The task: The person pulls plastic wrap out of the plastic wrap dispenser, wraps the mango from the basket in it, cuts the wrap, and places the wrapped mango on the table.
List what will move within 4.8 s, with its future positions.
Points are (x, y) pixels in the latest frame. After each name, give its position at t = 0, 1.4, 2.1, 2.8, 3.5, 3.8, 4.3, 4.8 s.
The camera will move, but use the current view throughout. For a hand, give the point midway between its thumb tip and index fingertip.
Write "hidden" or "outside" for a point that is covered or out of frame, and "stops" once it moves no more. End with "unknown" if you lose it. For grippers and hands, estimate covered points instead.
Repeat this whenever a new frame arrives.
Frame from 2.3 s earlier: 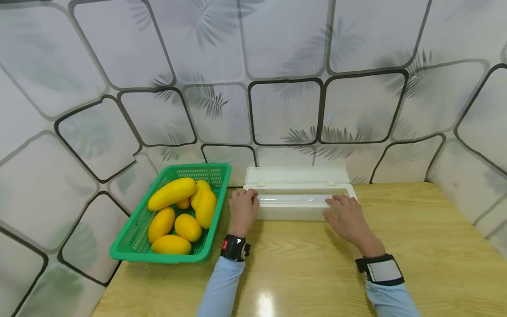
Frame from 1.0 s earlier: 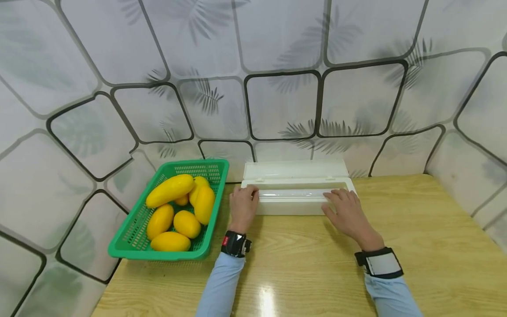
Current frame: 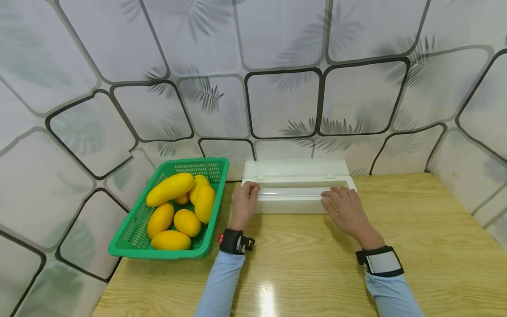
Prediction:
right hand: (323, 197) (304, 195) (267, 196) (308, 192) (333, 189) (335, 186) (336, 180) (337, 181)

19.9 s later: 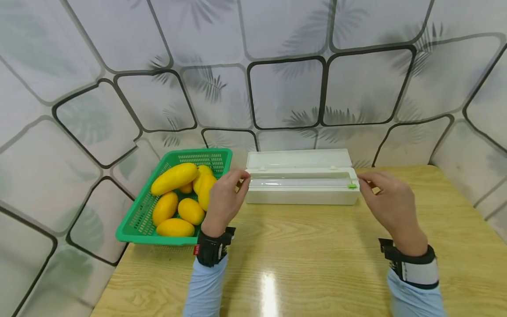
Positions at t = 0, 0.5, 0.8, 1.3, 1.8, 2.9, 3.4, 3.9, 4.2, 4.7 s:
clear plastic wrap: (303, 179) (305, 183) (305, 190) (304, 196) (304, 200) (303, 205) (303, 206) stops
left hand: (250, 179) (252, 188) (254, 197) (254, 206) (254, 208) (257, 218) (257, 221) (254, 227) stops
right hand: (360, 179) (360, 186) (358, 198) (357, 209) (354, 217) (351, 226) (349, 227) stops

